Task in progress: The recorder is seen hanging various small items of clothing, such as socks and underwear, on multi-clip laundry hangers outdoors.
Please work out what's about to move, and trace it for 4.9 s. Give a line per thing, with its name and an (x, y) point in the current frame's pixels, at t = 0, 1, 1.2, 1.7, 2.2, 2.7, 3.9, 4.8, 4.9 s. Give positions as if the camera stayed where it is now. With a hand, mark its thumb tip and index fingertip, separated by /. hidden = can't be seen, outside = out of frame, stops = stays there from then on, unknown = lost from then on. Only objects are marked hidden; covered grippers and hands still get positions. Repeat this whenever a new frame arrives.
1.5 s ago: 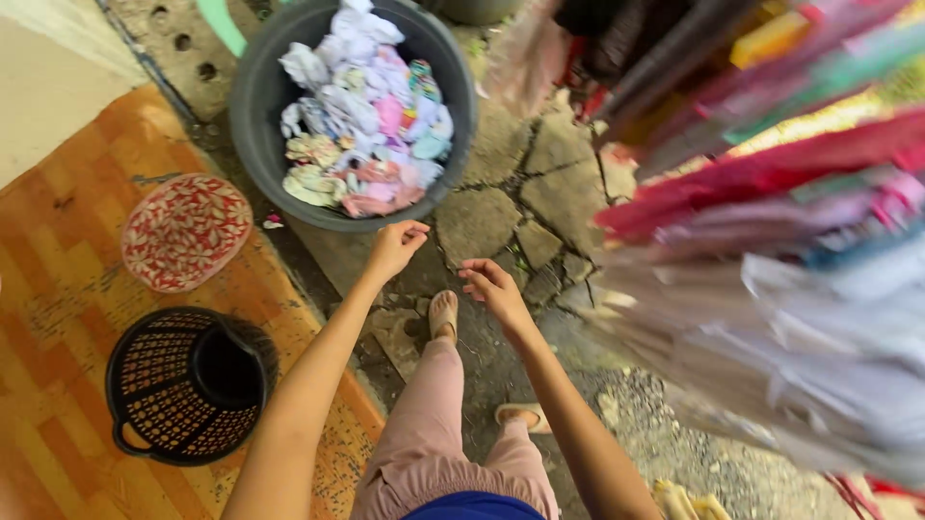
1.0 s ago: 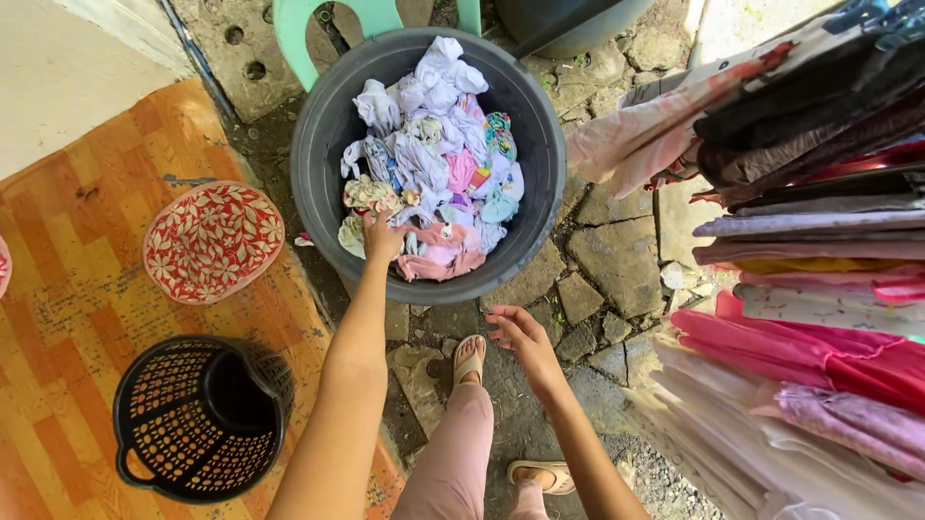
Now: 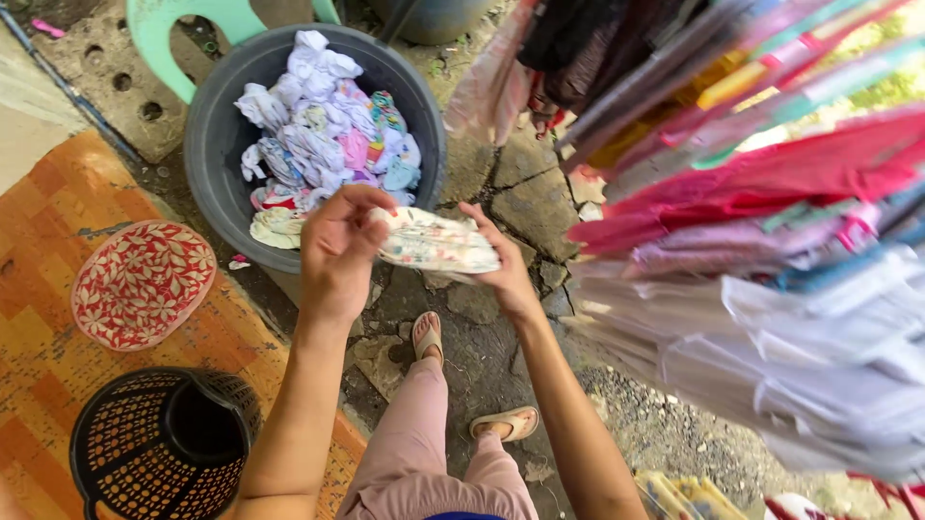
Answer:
cream floral underwear: (434, 241) (814, 472) (793, 455) (778, 455) (780, 490) (723, 468) (508, 354) (632, 303) (657, 289)
left hand: (390, 229)/(397, 213) (681, 426)/(682, 408) (671, 409)/(663, 401) (680, 414)/(680, 369) (667, 388)/(667, 373) (603, 331)/(577, 334) (405, 321)/(393, 332) (467, 205)/(473, 195) (487, 193)/(498, 180)
right hand: (466, 273)/(463, 238) (733, 391)/(706, 415) (731, 383)/(701, 405) (724, 390)/(721, 388) (704, 430)/(711, 413) (754, 440)/(734, 414) (605, 305)/(604, 291) (729, 284)/(699, 261) (744, 287)/(724, 252)

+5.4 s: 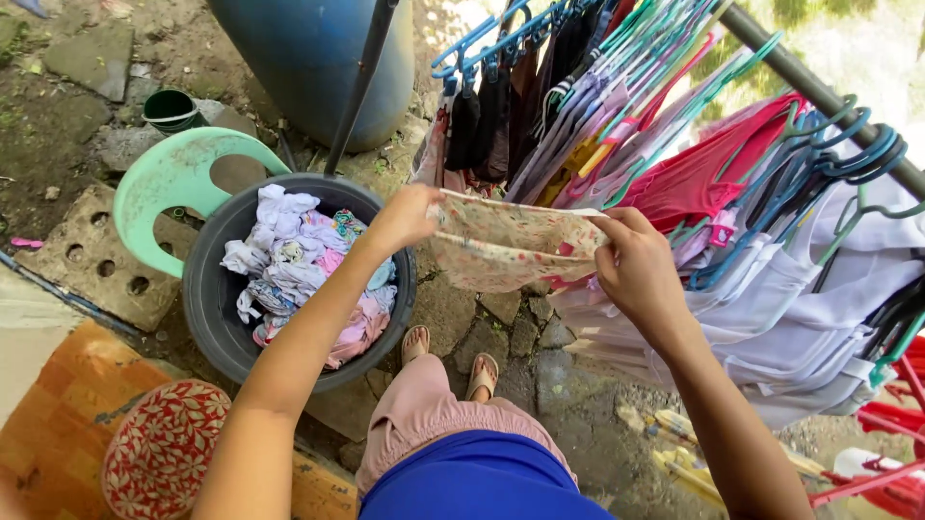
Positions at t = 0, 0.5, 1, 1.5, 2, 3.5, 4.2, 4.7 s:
cream floral underwear: (513, 241) (517, 235) (516, 220) (504, 216) (500, 211) (494, 98) (584, 152) (538, 143)
blue clip hanger with dark garments: (523, 29) (523, 29) (523, 29) (523, 29) (523, 29) outside (528, 4) outside
blue clip hanger with pale socks: (477, 43) outside outside outside outside outside stops
left hand: (432, 224)/(446, 203) (532, 25)/outside outside outside outside outside (622, 3)/outside (626, 53)/(615, 31)
right hand: (603, 244)/(592, 218) (556, 229)/(545, 205) (560, 220)/(552, 194) (552, 222)/(540, 193) (538, 216)/(523, 187) (528, 67)/(537, 49) (614, 126)/(607, 116) (595, 108)/(626, 77)

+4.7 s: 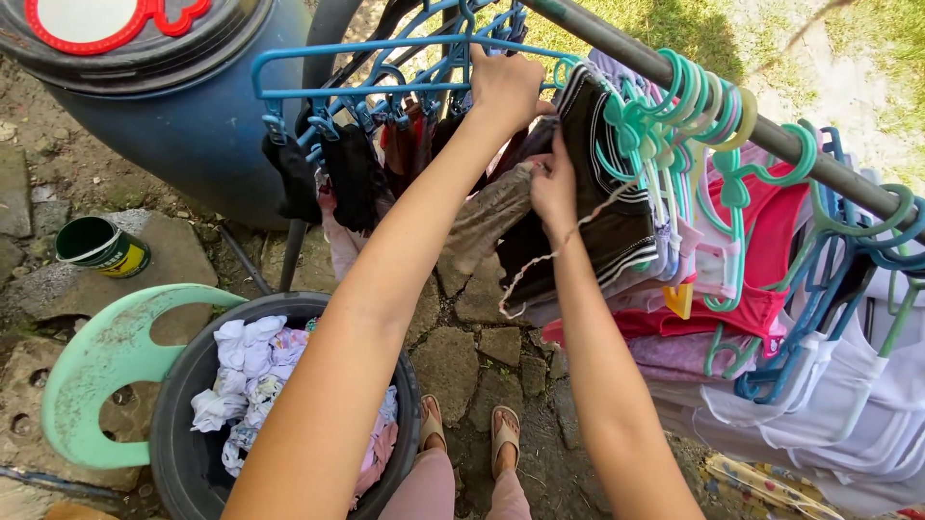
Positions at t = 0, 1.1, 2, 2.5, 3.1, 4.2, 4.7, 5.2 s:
cream floral underwear: (484, 220) (491, 205) (479, 182) (447, 198) (412, 198) (412, 198) (412, 198) hidden
blue clip hanger with dark garments: (412, 72) (404, 64) (393, 59) (392, 61) (391, 58) (433, 53) (449, 54) (402, 65)
dark red underwear: hidden hidden hidden hidden hidden (398, 252) (449, 207) (485, 205)
left hand: (549, 113)/(528, 91) (516, 112)/(515, 108) (506, 106)/(511, 112) (511, 115)/(523, 111) (498, 118)/(515, 94) (372, 137)/(375, 96) (405, 130)/(401, 88) (506, 44)/(510, 12)
right hand: (534, 165)/(557, 122) (555, 132)/(553, 136) (552, 140)/(549, 138) (543, 140)/(540, 139) (533, 170)/(521, 159) (415, 174)/(413, 168) (477, 151)/(479, 146) (511, 143)/(510, 149)

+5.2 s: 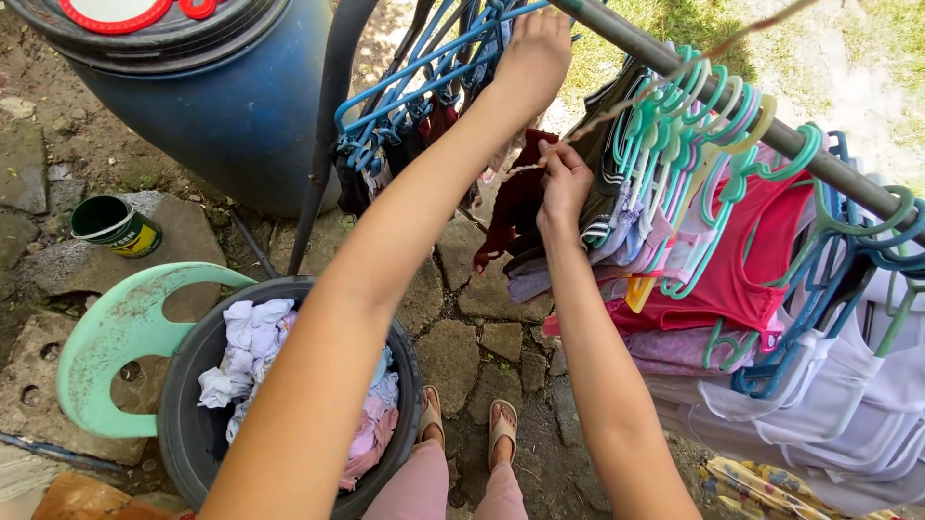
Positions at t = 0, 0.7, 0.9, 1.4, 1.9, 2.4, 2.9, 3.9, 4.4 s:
blue clip hanger with dark garments: (441, 65) (452, 62) (453, 60) (453, 50) (510, 28) stops
dark red underwear: (513, 202) (513, 189) (508, 194) (509, 184) (489, 159) stops
pink heart-print underwear: hidden hidden hidden hidden hidden (255, 356) (255, 356) (245, 363) (276, 458)
left hand: (550, 50)/(558, 20) (548, 87)/(549, 73) (545, 85)/(544, 72) (549, 99)/(549, 58) (333, 278)/(340, 263) (292, 389)/(279, 378) (320, 305)/(313, 291) (285, 349)/(278, 344) (336, 420)/(344, 406)
right hand: (545, 144)/(543, 151) (548, 127)/(548, 122) (558, 123)/(555, 115) (563, 114)/(558, 102) (450, 213)/(460, 193) (324, 332)/(334, 312) (304, 363)/(310, 348) (318, 363)/(322, 349) (332, 340)/(331, 346)

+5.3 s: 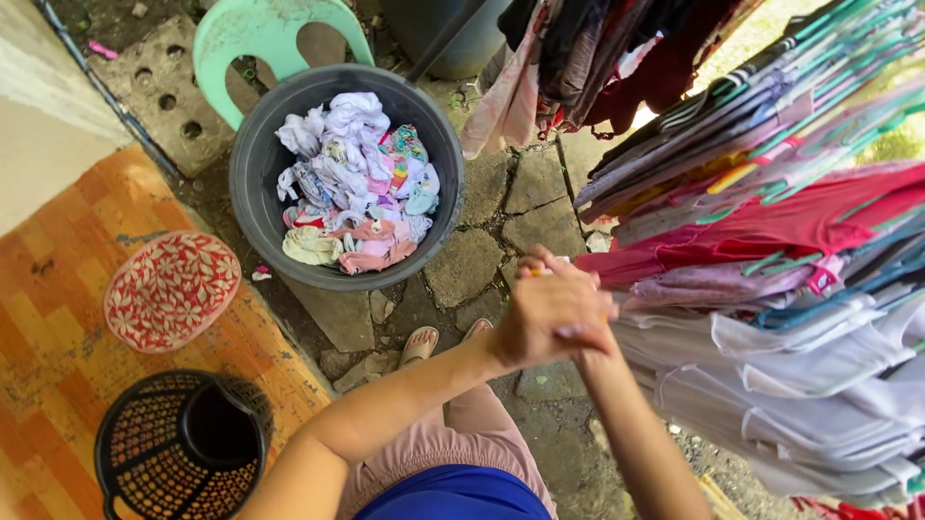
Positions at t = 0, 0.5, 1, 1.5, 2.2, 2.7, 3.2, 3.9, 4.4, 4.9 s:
pink heart-print underwear: (556, 289) (562, 291) (714, 358) (825, 508) outside outside outside outside outside outside
left hand: (616, 342)/(594, 331) (613, 394)/(579, 363) (644, 328)/(671, 281) (741, 415)/(785, 396) (748, 464)/(781, 456) outside (765, 441)/(766, 443) (821, 513)/outside outside/(799, 506) (846, 518)/(886, 486)
right hand: (552, 244)/(542, 243) (551, 291)/(538, 271) (709, 366)/(701, 313) (719, 493)/(746, 440) outside outside outside outside outside outside

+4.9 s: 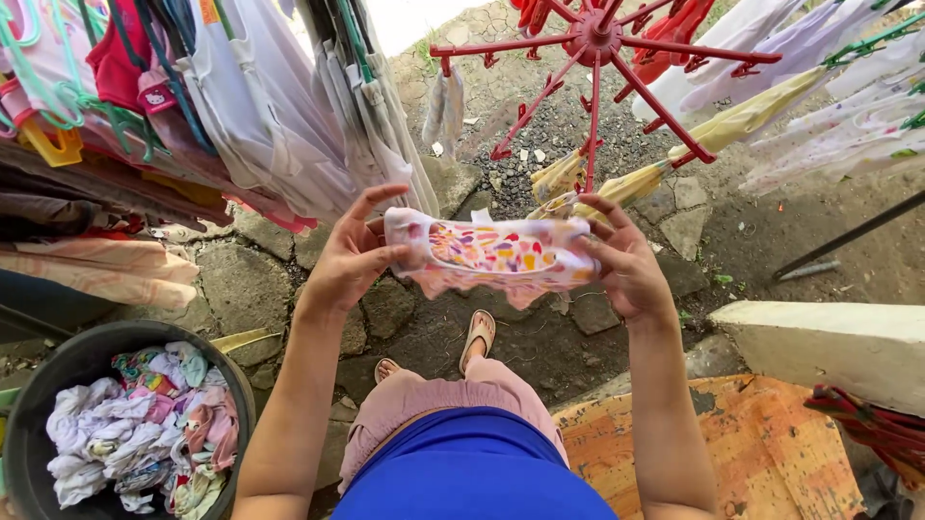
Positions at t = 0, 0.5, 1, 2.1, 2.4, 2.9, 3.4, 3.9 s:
pink heart-print underwear: (491, 254) (516, 231) (529, 218) (525, 161) (524, 169) (530, 155) stops
left hand: (403, 249)/(403, 182) (470, 227)/(467, 216) (514, 163)/(496, 138) (511, 148)/(506, 141) (523, 153)/(513, 137) (540, 112)/(524, 107) (537, 116)/(537, 88) (544, 120)/(541, 94)
right hand: (579, 244)/(583, 197) (559, 226)/(552, 219) (528, 196)/(525, 192) (520, 153)/(517, 155) (526, 147)/(533, 144) (542, 143)/(541, 137) (548, 130)/(545, 127) (547, 124)/(542, 124)

